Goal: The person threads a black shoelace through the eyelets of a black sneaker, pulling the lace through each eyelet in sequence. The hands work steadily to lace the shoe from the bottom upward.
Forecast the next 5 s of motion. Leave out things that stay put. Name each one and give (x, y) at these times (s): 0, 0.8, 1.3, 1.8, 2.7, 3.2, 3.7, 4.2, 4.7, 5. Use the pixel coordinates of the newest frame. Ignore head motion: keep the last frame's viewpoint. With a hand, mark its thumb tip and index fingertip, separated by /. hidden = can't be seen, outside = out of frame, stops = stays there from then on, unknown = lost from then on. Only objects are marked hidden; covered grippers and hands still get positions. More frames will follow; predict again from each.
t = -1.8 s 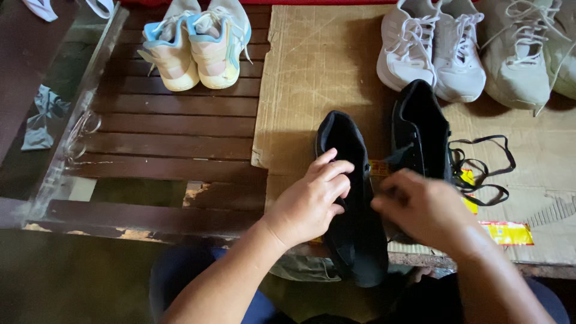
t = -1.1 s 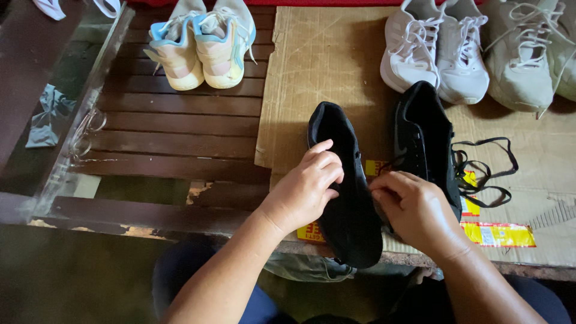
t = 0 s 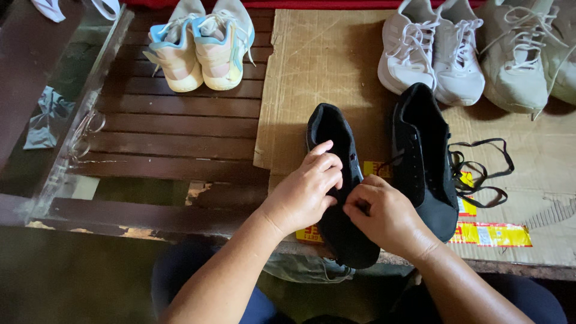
black shoelace: (346, 203) (342, 202) (346, 201) (344, 203) (345, 204) (351, 212) (351, 217) (350, 225) (343, 228) (344, 251)
right hand: (348, 210)/(353, 207) (344, 203)/(353, 202) (350, 205)/(353, 202) (347, 207)/(351, 203) (346, 210)/(351, 205) (351, 217)/(357, 214) (354, 221)/(359, 218) (352, 233)/(359, 229) (353, 237)/(346, 226) (351, 256)/(349, 257)

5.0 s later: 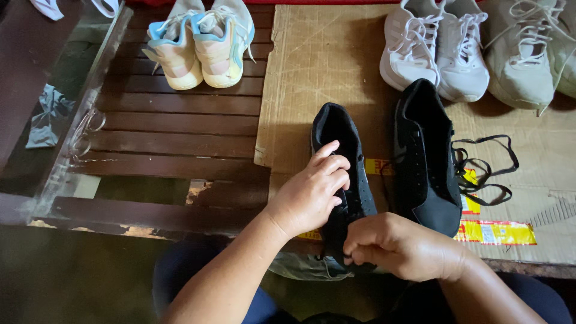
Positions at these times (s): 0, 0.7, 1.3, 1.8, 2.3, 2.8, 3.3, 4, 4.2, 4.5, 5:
black shoelace: (347, 252) (349, 257) (355, 231) (358, 208) (356, 209) (355, 208) (354, 207) (346, 212) (343, 212) (346, 213) (380, 230)
right hand: (354, 258)/(352, 258) (357, 277)/(358, 276) (381, 253)/(367, 254) (373, 204)/(365, 204) (368, 207)/(360, 206) (367, 205)/(360, 205) (363, 209)/(359, 206) (348, 226)/(349, 201) (358, 219)/(341, 206) (353, 224)/(348, 201) (372, 224)/(371, 230)

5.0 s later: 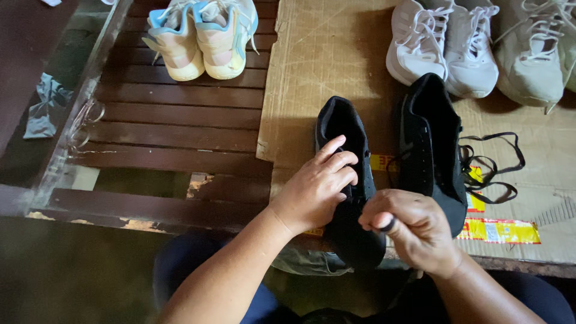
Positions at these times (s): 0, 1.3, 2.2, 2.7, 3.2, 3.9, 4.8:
black sneaker: (354, 186) (352, 187) (362, 176) (363, 177) (363, 181) (358, 184) (357, 178)
black shoelace: (383, 226) (383, 223) (367, 225) (361, 237) (375, 236) (369, 215) (361, 206)
left hand: (344, 197)/(351, 186) (344, 197)/(352, 187) (355, 199)/(353, 195) (360, 187)/(356, 188) (358, 187)/(357, 188) (353, 211)/(342, 215) (337, 186)/(345, 185)
right hand: (375, 220)/(373, 225) (411, 223)/(409, 240) (349, 285)/(383, 278) (333, 317)/(361, 298) outside/(417, 303) (430, 311)/(410, 284) (375, 187)/(383, 163)

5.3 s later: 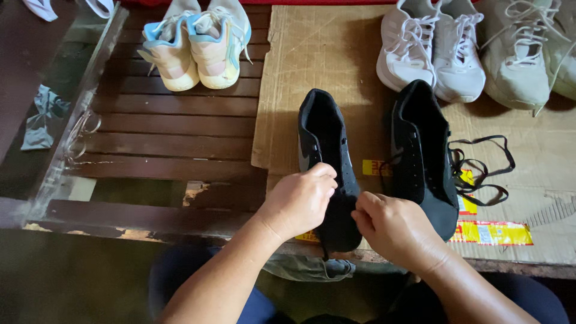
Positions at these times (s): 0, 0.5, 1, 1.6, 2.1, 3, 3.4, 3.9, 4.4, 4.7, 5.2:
black sneaker: (333, 171) (331, 171) (338, 168) (337, 170) (337, 170) (335, 177) (336, 180) (337, 181) (338, 186) (347, 176) (346, 177)
black shoelace: (344, 200) (341, 197) (347, 217) (323, 217) (326, 251) (345, 214) (357, 189) (367, 202) (346, 208) (362, 188) (349, 219)
left hand: (333, 191)/(332, 189) (330, 190)/(329, 191) (346, 199)/(346, 186) (326, 185)/(335, 186) (348, 193)/(345, 190) (350, 205)/(357, 198) (361, 193)/(354, 190) (354, 202)/(363, 199) (370, 198)/(369, 174) (351, 205)/(355, 191) (354, 191)/(354, 190)
right hand: (352, 215)/(364, 211) (363, 204)/(371, 204) (353, 248)/(358, 242) (327, 322)/(324, 318) (337, 267)/(334, 257) (350, 224)/(355, 218) (356, 200)/(357, 187) (387, 198)/(382, 190) (366, 188)/(362, 185) (368, 180)/(371, 186) (381, 308)/(384, 306)

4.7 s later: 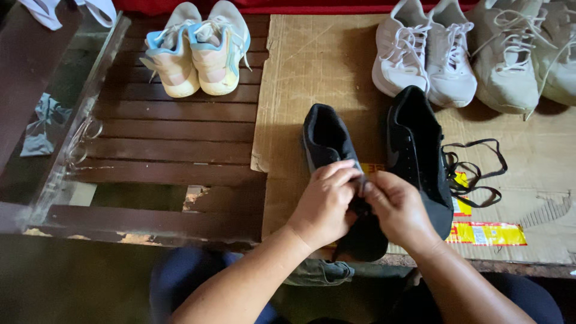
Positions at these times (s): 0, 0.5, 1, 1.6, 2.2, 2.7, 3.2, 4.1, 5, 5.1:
black shoelace: (360, 191) (347, 220) (336, 235) (350, 204) (363, 208) (362, 212) (355, 203) (343, 202) stops
left hand: (350, 208)/(353, 194) (353, 194)/(352, 193) (342, 190)/(338, 189) (339, 196)/(343, 190) (338, 197)/(347, 191) (341, 213)/(346, 207) (347, 215)/(342, 210) (335, 206)/(332, 201) stops
right hand: (366, 183)/(369, 190) (379, 306)/(382, 304) (366, 220)/(365, 214) (359, 210)/(358, 204) (462, 270)/(469, 268) (405, 219)/(403, 223) (363, 208)/(357, 200) (353, 211)/(343, 196) (346, 215)/(341, 197) (346, 218)/(339, 197)

